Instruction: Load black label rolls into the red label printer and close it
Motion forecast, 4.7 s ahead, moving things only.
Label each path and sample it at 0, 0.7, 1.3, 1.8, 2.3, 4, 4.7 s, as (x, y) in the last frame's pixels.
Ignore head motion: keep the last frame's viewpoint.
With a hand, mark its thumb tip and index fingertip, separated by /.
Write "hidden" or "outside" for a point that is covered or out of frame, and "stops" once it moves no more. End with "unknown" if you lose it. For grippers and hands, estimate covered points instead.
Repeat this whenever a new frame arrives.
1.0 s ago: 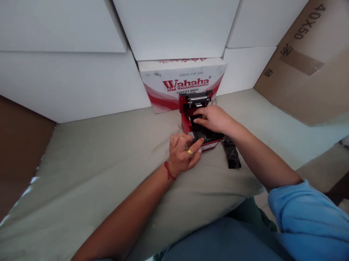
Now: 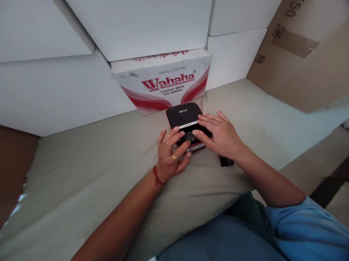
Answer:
red label printer with black lid: (187, 127) (187, 128) (184, 123) (180, 119) (180, 119) (182, 118) (180, 115)
black label roll with white core: (186, 126) (186, 126) (186, 126) (187, 130) (188, 126) (204, 169) (204, 169)
black label roll with white core: (226, 160) (226, 160) (226, 160) (226, 160) (226, 160) (208, 130) (187, 122)
left hand: (187, 151)/(190, 144) (171, 143)/(177, 138) (172, 141)/(179, 140) (187, 148)/(179, 137) (187, 148)/(179, 136) (186, 147)/(178, 132) (185, 150)/(187, 137)
right hand: (193, 132)/(194, 124) (198, 136)/(193, 127) (198, 135)/(195, 141) (182, 115)/(180, 118) (182, 123)/(183, 121) (207, 130)/(200, 121) (185, 120)/(178, 115)

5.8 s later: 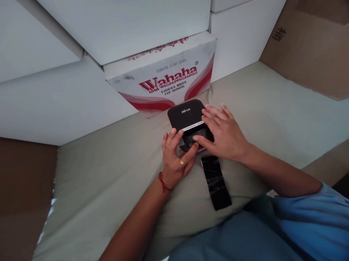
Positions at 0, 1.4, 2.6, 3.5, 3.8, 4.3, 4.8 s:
red label printer with black lid: (190, 125) (191, 126) (190, 120) (185, 119) (183, 118) (187, 120) (191, 127)
black label roll with white core: (213, 173) (213, 173) (213, 173) (206, 143) (193, 125) stops
black label roll with white core: hidden (193, 126) hidden (233, 148) stops
left hand: (192, 152)/(198, 146) (177, 146)/(181, 146) (192, 151)/(179, 134) (191, 151)/(177, 135) (190, 153)/(180, 139) (194, 156)/(194, 143) (193, 153)/(195, 144)
right hand: (194, 136)/(195, 119) (200, 149)/(199, 146) unknown

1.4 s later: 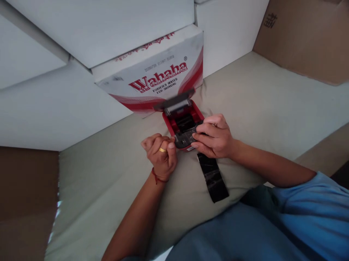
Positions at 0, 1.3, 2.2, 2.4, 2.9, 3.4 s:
red label printer with black lid: (183, 123) (182, 117) (177, 117) (175, 116) (179, 117) (183, 124)
black label roll with white core: (209, 167) (209, 167) (196, 138) (186, 122) stops
black label roll with white core: (185, 123) hidden (226, 141) stops
left hand: (170, 144)/(175, 144) (186, 148)/(172, 132) (185, 148)/(170, 133) (185, 150)/(173, 137) (190, 152)/(188, 140) (188, 150)/(188, 140)

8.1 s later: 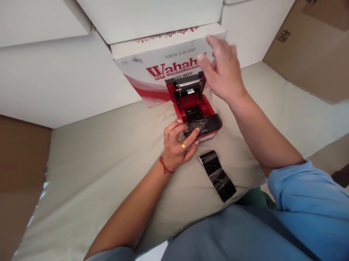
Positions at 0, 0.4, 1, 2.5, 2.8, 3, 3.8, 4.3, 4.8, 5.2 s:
red label printer with black lid: (193, 109) (195, 117) (193, 117) (189, 107) (189, 108) (190, 107) (192, 106) (195, 108) stops
black label roll with white core: (194, 116) hidden hidden hidden (195, 118) (194, 114) (194, 110) (246, 124) (238, 142) (238, 142)
left hand: (194, 141)/(199, 131) (193, 139)/(201, 134) (183, 134)/(180, 116) (193, 139)/(186, 128) (194, 139)/(187, 128) (194, 138)/(188, 127) (192, 138)/(189, 126) stops
right hand: (193, 59)/(190, 63) (206, 106)/(197, 109) (204, 126)/(196, 111) unknown

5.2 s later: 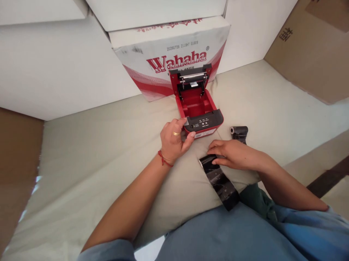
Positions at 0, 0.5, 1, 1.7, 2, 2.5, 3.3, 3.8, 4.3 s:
red label printer with black lid: (196, 103) (195, 100) (193, 101) (196, 101) (196, 102) (197, 111) (196, 113) (197, 106) (191, 101)
black label roll with white core: (213, 170) (204, 116) (196, 109) (196, 111) (196, 111) (196, 111) (196, 111) (196, 111) (197, 115)
left hand: (193, 133)/(188, 120) (193, 133)/(188, 119) (199, 139)/(200, 123) (199, 137)/(202, 126) (199, 138)/(203, 127) (199, 140)/(199, 122) (182, 129)/(187, 122) (184, 128)/(187, 125) (195, 134)/(189, 120)
right hand: (213, 161)/(207, 158) (207, 110)/(202, 107) (198, 102)/(195, 98) (207, 57)/(200, 58) unknown

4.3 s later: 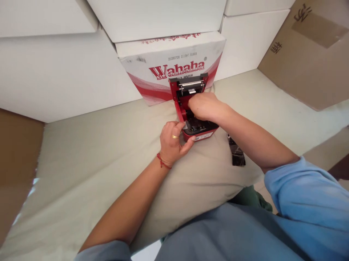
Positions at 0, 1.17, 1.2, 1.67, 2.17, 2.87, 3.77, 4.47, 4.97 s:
red label printer with black lid: (190, 107) (194, 108) (194, 108) (192, 108) (190, 106) (195, 110) (195, 115) (196, 114) (193, 107)
black label roll with white core: (195, 120) (215, 162) stops
black label roll with white core: (236, 150) (235, 142) (235, 141) (219, 116) (193, 113) stops
left hand: (193, 137)/(187, 124) (193, 136)/(184, 122) (193, 136)/(184, 122) (194, 136)/(185, 121) (193, 138)/(198, 127) (193, 139)/(200, 131) (183, 132)/(185, 120) (181, 130)/(186, 128) (193, 137)/(188, 125)
right hand: (193, 111)/(192, 111) (235, 136)/(230, 132) (236, 137)/(230, 132) (223, 115)/(213, 106) (195, 106)/(191, 107) (197, 85)/(191, 87) (207, 124)/(200, 110) (211, 133)/(203, 132) (197, 102)/(196, 111)

